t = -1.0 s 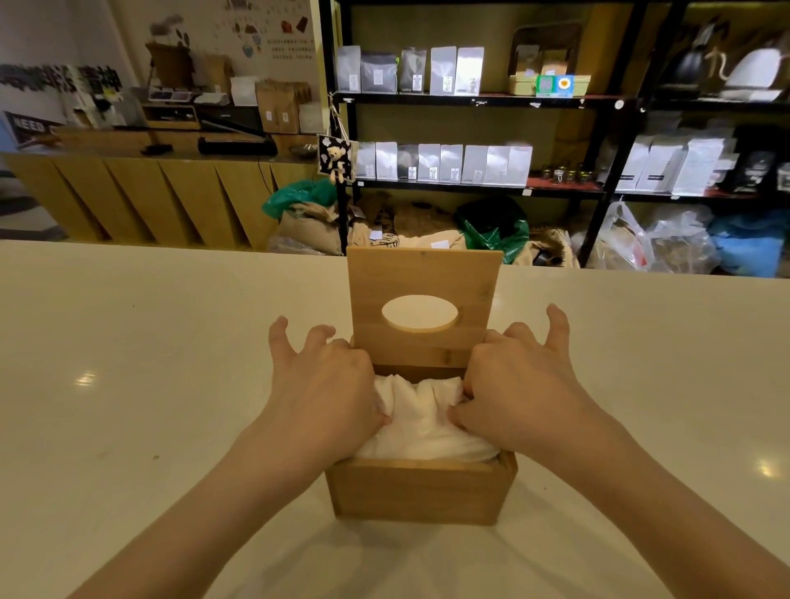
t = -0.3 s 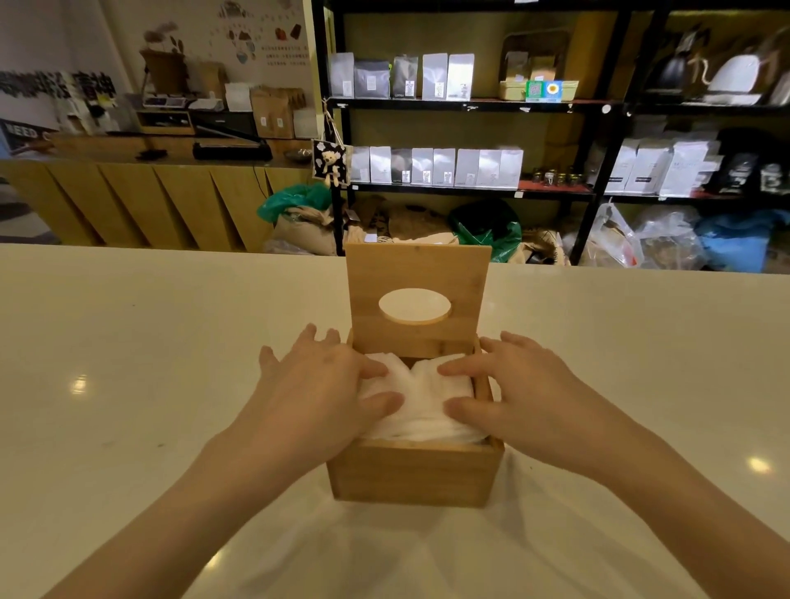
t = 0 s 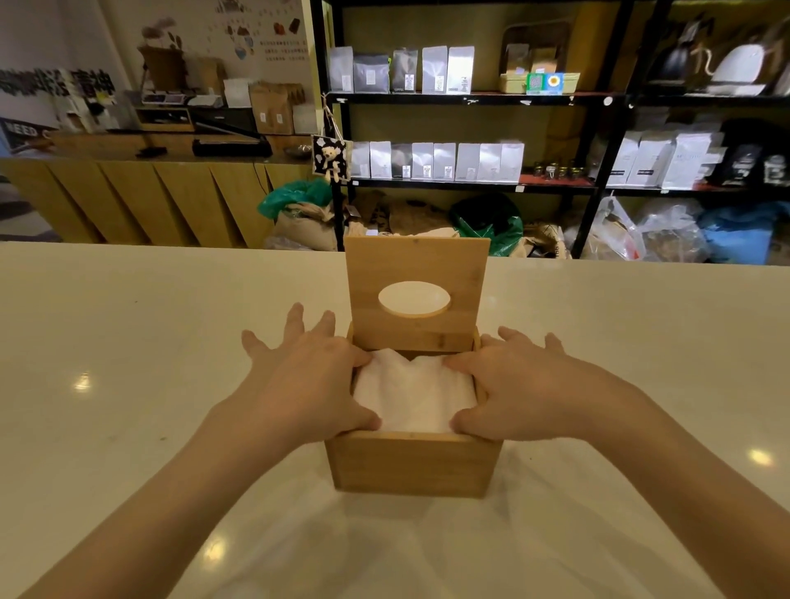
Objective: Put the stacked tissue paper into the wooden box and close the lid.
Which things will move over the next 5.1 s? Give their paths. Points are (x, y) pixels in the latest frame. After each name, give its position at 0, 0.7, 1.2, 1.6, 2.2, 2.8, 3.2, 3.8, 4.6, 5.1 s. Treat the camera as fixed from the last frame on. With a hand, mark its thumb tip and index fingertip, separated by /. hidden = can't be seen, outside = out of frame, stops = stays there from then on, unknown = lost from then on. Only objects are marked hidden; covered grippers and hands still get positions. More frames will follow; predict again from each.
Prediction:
stack of white tissue paper: (413, 393) (421, 399) (420, 401) (410, 400) (413, 400) (426, 433) stops
wooden tissue box with hinged lid: (413, 405) (413, 405) (413, 405) (413, 405) (413, 405) (413, 405) (424, 419) (422, 449) stops
left hand: (385, 414)/(377, 348) (401, 356)/(396, 352) (412, 395)/(408, 369) (373, 373)/(382, 358) (357, 386)/(374, 368) (388, 390)/(375, 367) (431, 356)/(396, 195) (419, 465)/(395, 312) (408, 510)/(409, 420) (398, 420)/(407, 356)
right hand: (461, 418)/(447, 372) (433, 359)/(424, 353) (416, 401)/(413, 371) (434, 381)/(432, 381) (459, 415)/(451, 391) (457, 348)/(467, 338) (442, 318)/(456, 194) (466, 419)/(453, 319) (465, 485)/(446, 412) (482, 407)/(451, 391)

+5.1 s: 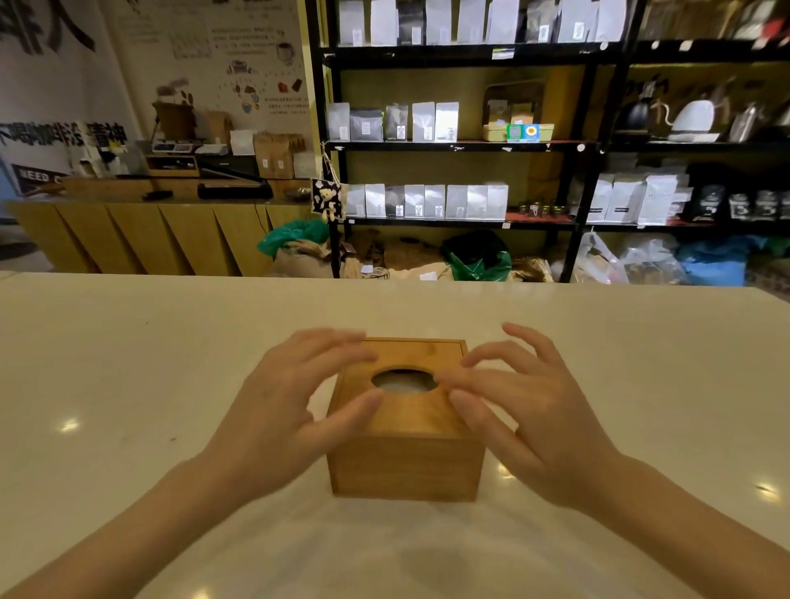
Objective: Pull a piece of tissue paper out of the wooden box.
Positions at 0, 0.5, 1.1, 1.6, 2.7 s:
wooden tissue box with hinged lid: (405, 417) (406, 419) (407, 455) (410, 454) (412, 461)
single white tissue sheet: hidden hidden hidden (394, 417) (393, 372)
left hand: (386, 389)/(394, 347) (399, 416)/(405, 341) (399, 457)/(411, 354) (398, 453)/(406, 359) (389, 324)/(399, 320)
right hand: (456, 382)/(433, 378) (383, 387)/(374, 387) (379, 426)/(383, 439) (390, 415)/(381, 427) (409, 389)/(415, 403)

